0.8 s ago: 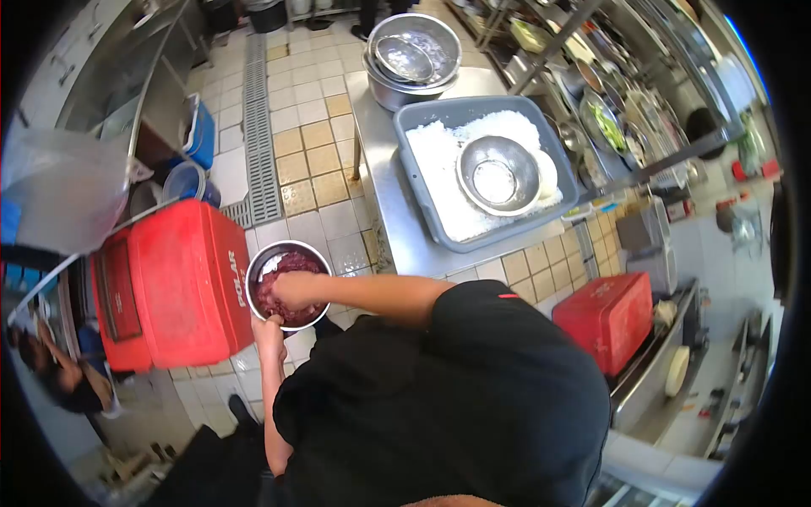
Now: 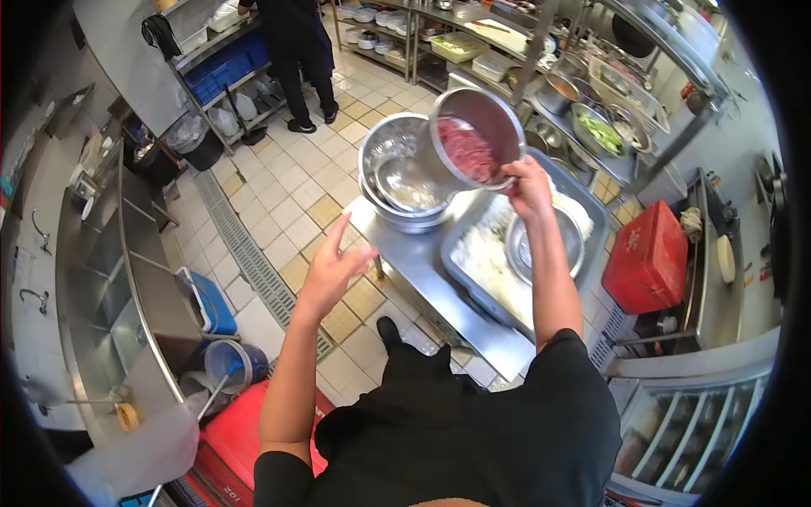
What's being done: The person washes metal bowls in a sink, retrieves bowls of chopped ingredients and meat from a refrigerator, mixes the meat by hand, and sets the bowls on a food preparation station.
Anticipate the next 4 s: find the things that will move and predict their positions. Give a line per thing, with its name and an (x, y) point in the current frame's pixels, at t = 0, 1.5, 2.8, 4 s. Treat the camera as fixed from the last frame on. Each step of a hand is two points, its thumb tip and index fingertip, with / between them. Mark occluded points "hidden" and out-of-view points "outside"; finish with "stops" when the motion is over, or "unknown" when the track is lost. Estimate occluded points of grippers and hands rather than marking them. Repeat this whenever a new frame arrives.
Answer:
shallow empty steel bowl: (411, 183) (414, 184) (414, 61) hidden
left hand: (363, 251)/(347, 221) (256, 190)/(257, 189) (290, 119)/(290, 122) (253, 230)/(253, 232)
right hand: (504, 165)/(506, 158) (438, 190)/(446, 198) (431, 45)/(432, 49) (257, 87)/(258, 88)

